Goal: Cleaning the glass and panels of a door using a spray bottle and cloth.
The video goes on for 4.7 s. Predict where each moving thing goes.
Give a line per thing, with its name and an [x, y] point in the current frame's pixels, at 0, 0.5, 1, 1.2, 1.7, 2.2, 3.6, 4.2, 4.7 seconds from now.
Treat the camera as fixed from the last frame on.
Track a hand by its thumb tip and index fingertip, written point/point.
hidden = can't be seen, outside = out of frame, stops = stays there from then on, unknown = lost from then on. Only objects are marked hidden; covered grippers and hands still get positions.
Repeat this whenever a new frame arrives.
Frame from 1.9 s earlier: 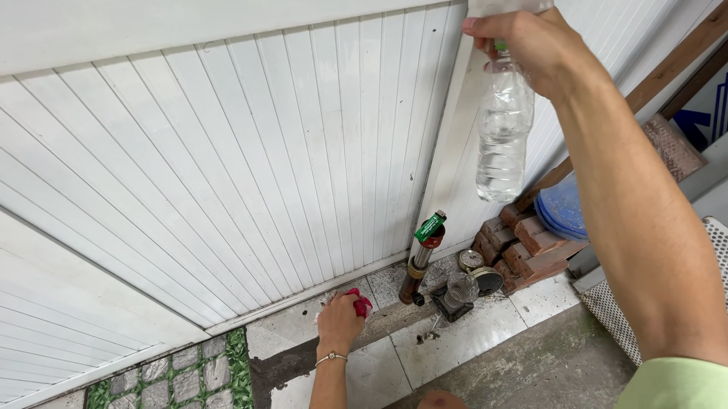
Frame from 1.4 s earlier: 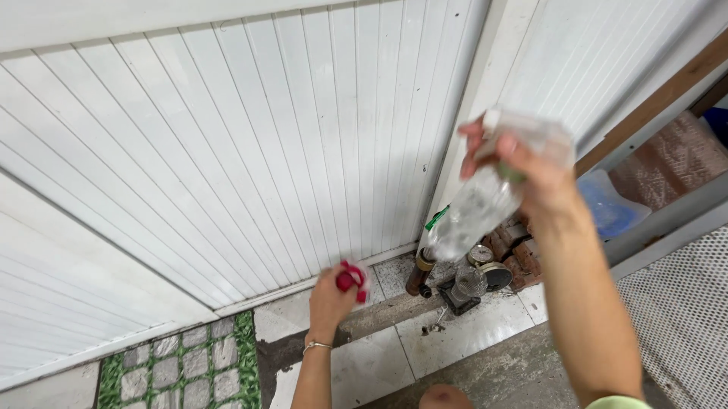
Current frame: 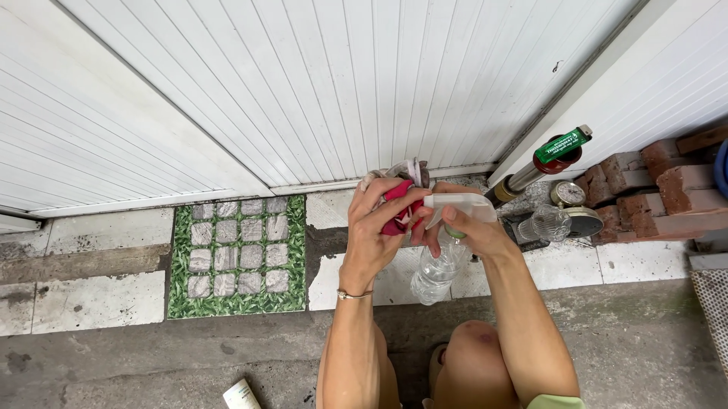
clear plastic spray bottle: [446, 248] [463, 240] [470, 247] [469, 233] outside outside outside outside [715, 108]
red and white cloth: [398, 202] [412, 230] [418, 243] [418, 230] [395, 188] [404, 192] [398, 189] stops
left hand: [428, 207]/[430, 192] [438, 233]/[438, 221] [441, 223]/[442, 225] [440, 213]/[438, 212] [413, 177]/[406, 173] [425, 181]/[415, 177] [419, 181]/[408, 174] stops
right hand: [445, 209]/[429, 215] [448, 247]/[446, 235] [448, 242]/[447, 227] [447, 228]/[449, 219] outside outside outside outside/[694, 8] [649, 19]/[659, 35]

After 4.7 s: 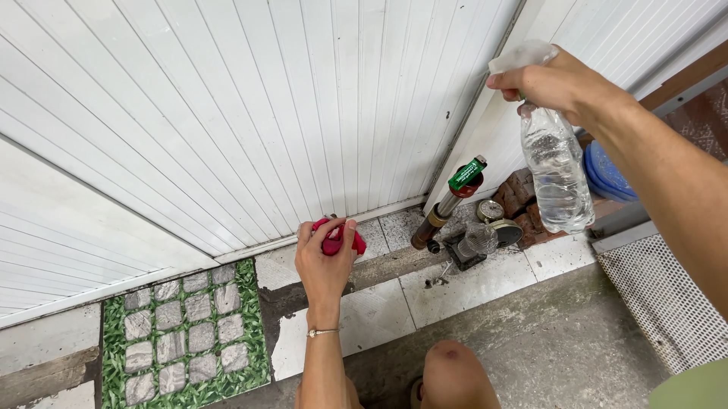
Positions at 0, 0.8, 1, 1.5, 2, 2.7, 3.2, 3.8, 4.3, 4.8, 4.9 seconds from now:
clear plastic spray bottle: [549, 139] [556, 148] [551, 150] [557, 84] [523, 100] [473, 251] [401, 269] [381, 268] [400, 287] [383, 289] [384, 309]
red and white cloth: [338, 236] [333, 237] [333, 238] [340, 238] [334, 237] [10, 202] [176, 235] [242, 248] [98, 82] [226, 170] [256, 212]
left hand: [357, 224]/[344, 223] [351, 226]/[341, 223] [352, 226]/[341, 224] [355, 225]/[345, 226] [354, 226]/[341, 225] [53, 182]/outside unknown
right hand: [491, 84]/[501, 93] [481, 105]/[488, 112] [485, 107]/[496, 109] outside/[512, 12] [470, 21]/[470, 26] [452, 231]/[448, 226] [393, 262]/[391, 260] [368, 269]/[366, 275] [392, 282]/[390, 283] [384, 282]/[392, 294] [402, 296]/[404, 305]

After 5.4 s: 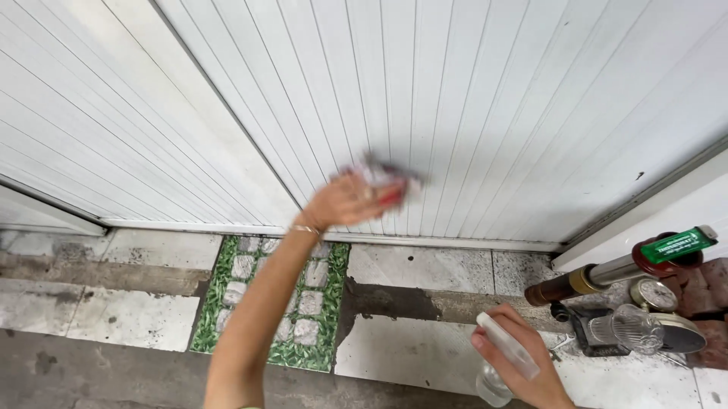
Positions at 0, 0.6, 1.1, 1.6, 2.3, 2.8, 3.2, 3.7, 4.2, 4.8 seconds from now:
clear plastic spray bottle: [502, 364] [494, 353] [538, 399] [548, 389] outside [599, 386] [618, 390] outside [662, 405] outside
red and white cloth: [384, 185] [419, 190] [433, 202] [479, 72] [478, 196] [616, 81] [508, 231] [679, 40] [632, 158] [638, 118]
left hand: [373, 174]/[393, 177] [419, 187]/[442, 190] [437, 212]/[452, 205] [512, 105]/[535, 70] [486, 200]/[508, 206] [652, 110]/[693, 70] [507, 230]/[536, 226] [670, 65]/outside [612, 146]/[681, 149] [643, 115]/[725, 105]
right hand: [473, 339]/[471, 343] [465, 348]/[465, 352] [504, 396]/[502, 397] [521, 386]/[515, 387] [565, 407]/outside [582, 391]/[575, 393] [604, 388]/[593, 391] outside outside outside

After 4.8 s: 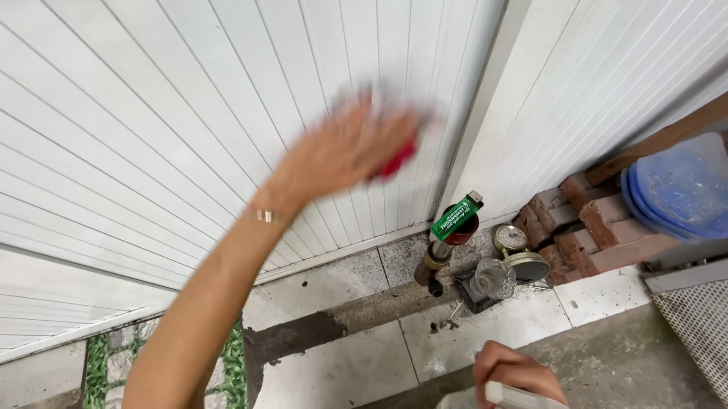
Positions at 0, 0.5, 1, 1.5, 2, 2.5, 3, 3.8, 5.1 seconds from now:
clear plastic spray bottle: [495, 399] [447, 361] [474, 349] [517, 408] [445, 385] [333, 364] [269, 351] [245, 334] [233, 315]
red and white cloth: [389, 136] [423, 158] [445, 172] [410, 235] [307, 280] [150, 370] [240, 388] [283, 372] [256, 359]
left hand: [400, 130]/[430, 117] [453, 81]/[466, 64] [413, 171]/[431, 168] [397, 244]/[413, 236] [307, 286]/[323, 273] [151, 371]/[168, 356] [230, 391]/[239, 383] [308, 368]/[317, 367] [280, 346]/[289, 351]
right hand: [486, 397]/outside [464, 362]/[474, 384] [494, 349]/[491, 363] [555, 406]/outside [432, 368]/[437, 376] [299, 336]/[313, 335] [234, 326]/[248, 330] [208, 307]/[223, 313] [209, 308]/[220, 310]

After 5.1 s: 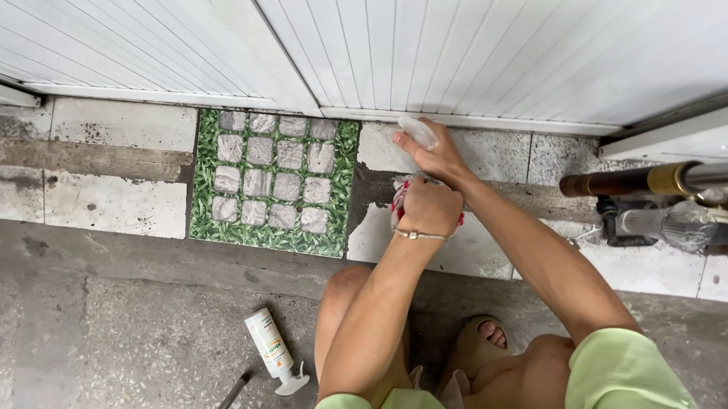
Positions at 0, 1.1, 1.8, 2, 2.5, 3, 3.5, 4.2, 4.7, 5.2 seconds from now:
clear plastic spray bottle: [416, 153] [519, 191] [496, 185] [495, 178] [473, 178] [481, 178] [558, 205] [564, 198] [568, 197] [579, 200]
red and white cloth: [407, 204] [456, 224] [455, 222] [455, 224] [450, 223] [452, 225] [472, 227] [479, 224] [486, 225] [489, 224]
left hand: [442, 202]/[443, 209] [494, 234]/[487, 243] [491, 231]/[485, 239] [489, 230]/[486, 239] [484, 228]/[483, 236] [488, 229]/[485, 238] [502, 236]/[497, 243] [499, 231]/[496, 237] [499, 235]/[497, 235] [501, 236]/[500, 233]
right hand: [393, 135]/[400, 142] [503, 161]/[508, 167] [477, 163]/[481, 164] [478, 152]/[477, 154] [453, 160]/[461, 172] [463, 156]/[470, 168] [578, 160]/[583, 158] [569, 170]/[590, 172] [568, 160]/[591, 166] [584, 161]/[608, 170]

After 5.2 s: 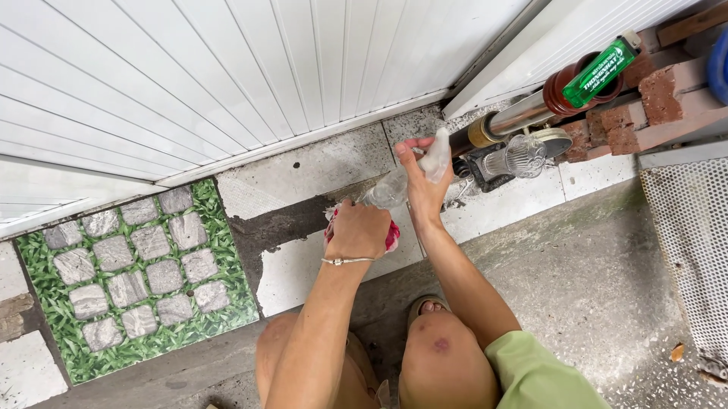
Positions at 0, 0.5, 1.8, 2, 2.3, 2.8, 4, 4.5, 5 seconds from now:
clear plastic spray bottle: [407, 177] [410, 179] [418, 153] [422, 153] [423, 156] stops
red and white cloth: [357, 227] [381, 201] [395, 174] [397, 174] [400, 178] [397, 178] stops
left hand: [370, 234]/[372, 229] [380, 217]/[376, 164] [394, 185]/[395, 143] [396, 186]/[398, 145] [397, 190]/[401, 148] [394, 192]/[398, 150] [393, 194]/[396, 157] stops
right hand: [392, 144]/[417, 143] [383, 144]/[410, 140] [392, 143]/[408, 125] [395, 144]/[415, 126] [398, 145]/[415, 131] [396, 147]/[416, 127] [396, 145]/[412, 132] [398, 146]/[410, 141] [399, 140]/[407, 138]

